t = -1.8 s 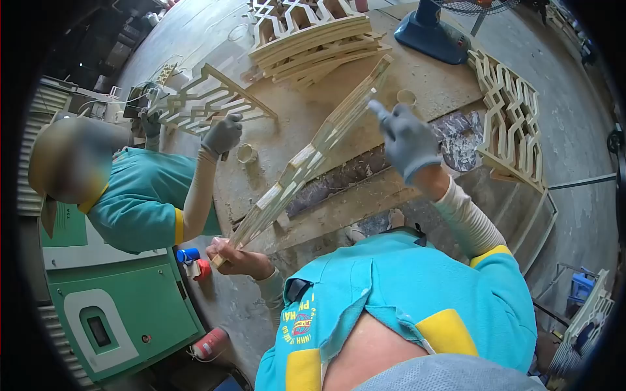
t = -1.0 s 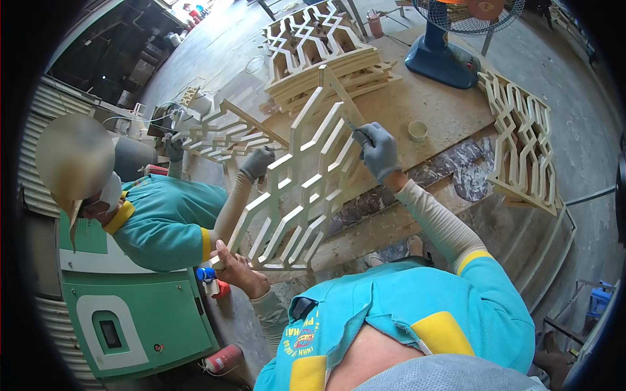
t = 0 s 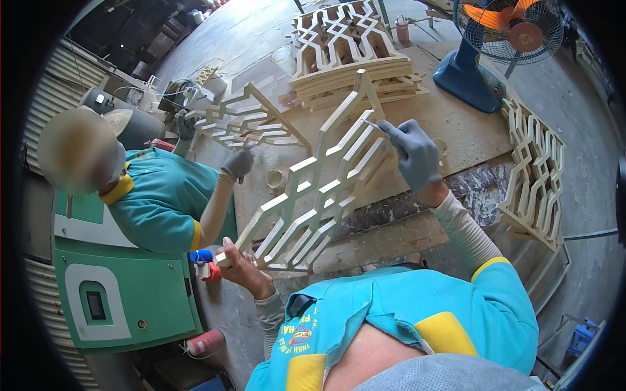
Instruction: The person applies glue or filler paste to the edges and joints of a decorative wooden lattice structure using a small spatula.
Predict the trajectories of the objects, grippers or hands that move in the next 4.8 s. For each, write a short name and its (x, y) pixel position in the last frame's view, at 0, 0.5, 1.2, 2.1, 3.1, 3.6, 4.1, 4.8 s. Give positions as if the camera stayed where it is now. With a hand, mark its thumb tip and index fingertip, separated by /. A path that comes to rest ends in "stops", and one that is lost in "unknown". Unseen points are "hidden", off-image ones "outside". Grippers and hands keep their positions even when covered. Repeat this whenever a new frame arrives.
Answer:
wooden lattice panel: (315, 186) (327, 200) (329, 205) (323, 186) (321, 188) (322, 189) (321, 192) (322, 197)
small spatula: (377, 126) (383, 136) (392, 134) (388, 147) (385, 137) (387, 137) (379, 155) (367, 165)
left hand: (222, 241)/(234, 256) (237, 265)/(250, 282) (241, 269)/(254, 282) (226, 249)/(238, 266) (227, 250)/(239, 269) (228, 252)/(240, 270) (231, 255)/(242, 272) (234, 260)/(245, 278)
right hand: (396, 141)/(385, 128) (412, 151)/(388, 138) (419, 150)/(396, 139) (399, 169)/(388, 143) (408, 152)/(384, 135) (410, 153)/(389, 140) (406, 175)/(382, 156) (399, 179)/(371, 165)

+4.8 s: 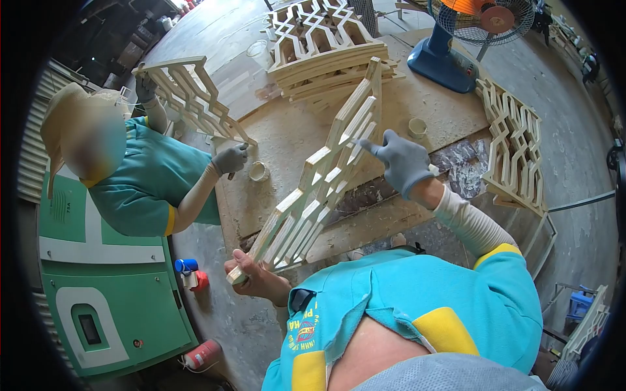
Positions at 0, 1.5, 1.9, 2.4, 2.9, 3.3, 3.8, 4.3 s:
wooden lattice panel: (321, 176) (329, 168) (325, 175) (335, 178) (343, 177) (343, 184) (346, 190) (344, 189)
small spatula: (360, 143) (421, 64) (395, 57) (406, 59) (417, 70) stops
left hand: (235, 253)/(249, 271) (245, 241)/(249, 257) outside/(100, 371) (300, 268)/(238, 201) (346, 265)/(287, 187) (378, 269)/(333, 186) (406, 274)/(377, 181) (423, 289)/(409, 189)
right hand: (391, 154)/(364, 143) (423, 78)/(419, 73) (392, 70)/(391, 65) (402, 73)/(403, 70) (407, 74)/(408, 78) (410, 80)/(408, 80) (417, 85)/(416, 85) (415, 83)/(413, 84)

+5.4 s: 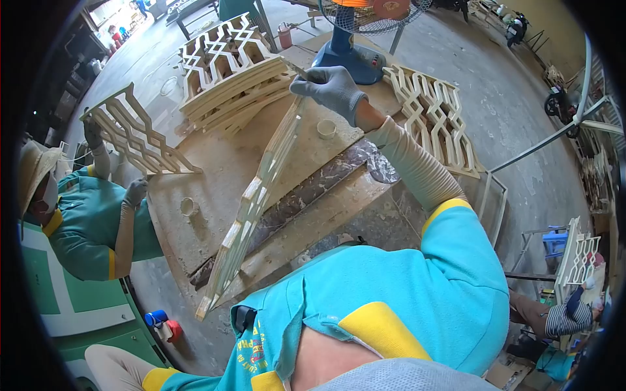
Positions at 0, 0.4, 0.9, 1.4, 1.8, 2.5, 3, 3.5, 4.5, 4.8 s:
wooden lattice panel: (256, 197) (256, 196) (257, 198) (255, 202) (254, 201) (253, 205) (257, 202) (256, 203) (253, 185) (250, 188)
small spatula: (300, 72) (300, 71) (305, 73) (307, 73) (304, 71) (307, 73) (307, 72) (311, 72) (336, 123) (329, 124)
left hand: (264, 278)/(183, 161) (258, 275)/(180, 160) (256, 275)/(175, 150) (243, 287)/(149, 156) (236, 295)/(135, 166) (237, 308)/(125, 176) (230, 313)/(112, 171) unknown
right hand: (291, 87)/(294, 86) (294, 87)/(296, 86) (297, 88)/(299, 86) (298, 88)/(301, 86) (298, 87)/(300, 86) (298, 87)/(301, 89) (304, 88)/(307, 86) (305, 87)/(305, 89) (338, 119)/(344, 115) (329, 125)/(336, 120)

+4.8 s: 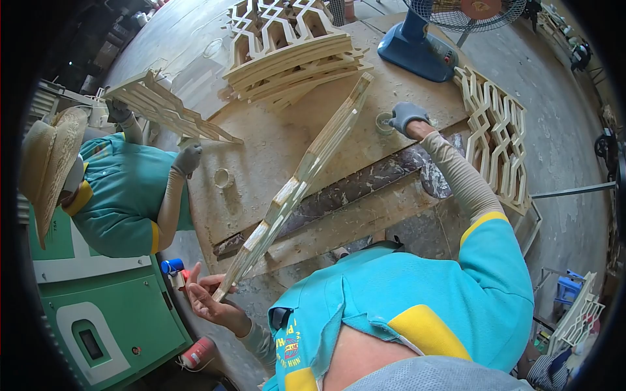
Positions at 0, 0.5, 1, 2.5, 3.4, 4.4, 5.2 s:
wooden lattice panel: (293, 188) (286, 183) (280, 187) (264, 193) (277, 195) (280, 194) (278, 190)
small spatula: (390, 120) (394, 118) (340, 145) (320, 153) (345, 137) (336, 158) (331, 160)
left hand: (188, 289)/(195, 264) (175, 274)/(183, 252) (175, 270)/(183, 250) (178, 259)/(188, 249) (200, 270)/(197, 257) (206, 268)/(203, 258) (205, 266)/(200, 256)
right hand: (390, 122)/(398, 118) (398, 126)/(396, 119) (365, 141)/(342, 144) (321, 164)/(321, 150) (367, 152)/(347, 141) (361, 164)/(339, 157) (358, 165)/(339, 154)

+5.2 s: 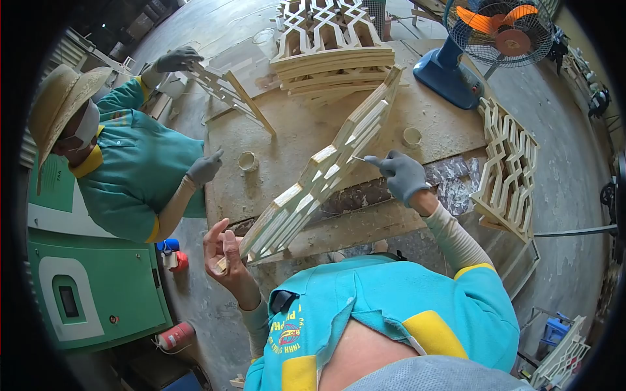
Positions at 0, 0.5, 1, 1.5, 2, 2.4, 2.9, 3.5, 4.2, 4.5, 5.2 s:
wooden lattice panel: (319, 172) (318, 172) (318, 173) (316, 171) (299, 164) (298, 168) (316, 164) (326, 168) (327, 173) stops
small spatula: (364, 159) (370, 148) (382, 130) (369, 149) (375, 130) (349, 144) (363, 153) (360, 160) (359, 160) (362, 159) (383, 137)
left hand: (229, 233)/(224, 222) (229, 234)/(223, 224) (228, 233)/(223, 223) (225, 229)/(221, 220) (198, 193)/(202, 187) (201, 202)/(207, 195) (220, 216)/(218, 205) (229, 228)/(227, 217) (234, 233)/(232, 221) (235, 235)/(232, 223) (235, 238)/(232, 226)
right hand: (388, 168)/(373, 155) (393, 162)/(375, 150) (402, 145)/(395, 139) (387, 157)/(379, 156) (379, 141)/(379, 131) (354, 158)/(350, 141) (380, 174)/(367, 152) (380, 179)/(366, 164) (379, 175)/(372, 170) (382, 174)/(372, 165) (399, 156)/(388, 147)

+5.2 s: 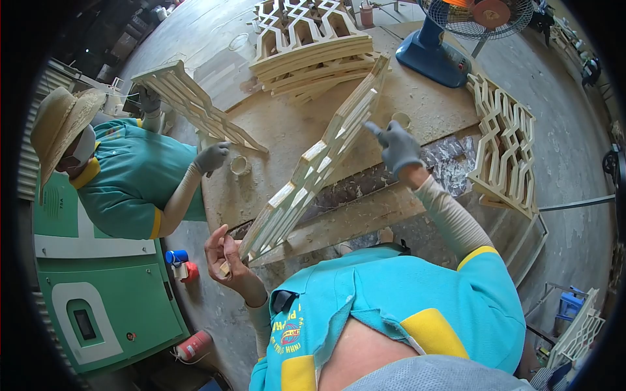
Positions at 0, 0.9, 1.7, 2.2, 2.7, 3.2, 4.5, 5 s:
wooden lattice panel: (313, 168) (313, 166) (303, 160) (304, 161) (304, 161) (306, 162) (279, 195) (277, 199)
small spatula: (368, 124) (377, 118) (357, 143) (356, 147) (360, 135) (357, 142) (417, 120) (407, 118)
left hand: (227, 241)/(223, 229) (227, 240)/(223, 230) (212, 225)/(209, 214) (215, 226)/(211, 216) (216, 226)/(212, 216) (216, 226)/(211, 216) (189, 267)/(183, 252) (188, 269)/(185, 256)
right hand: (386, 142)/(374, 134) (391, 128)/(377, 118) (375, 153)/(358, 142) (364, 157)/(357, 153) (377, 147)/(361, 132) (373, 155)/(357, 137) (423, 122)/(429, 121) (406, 115)/(417, 108)

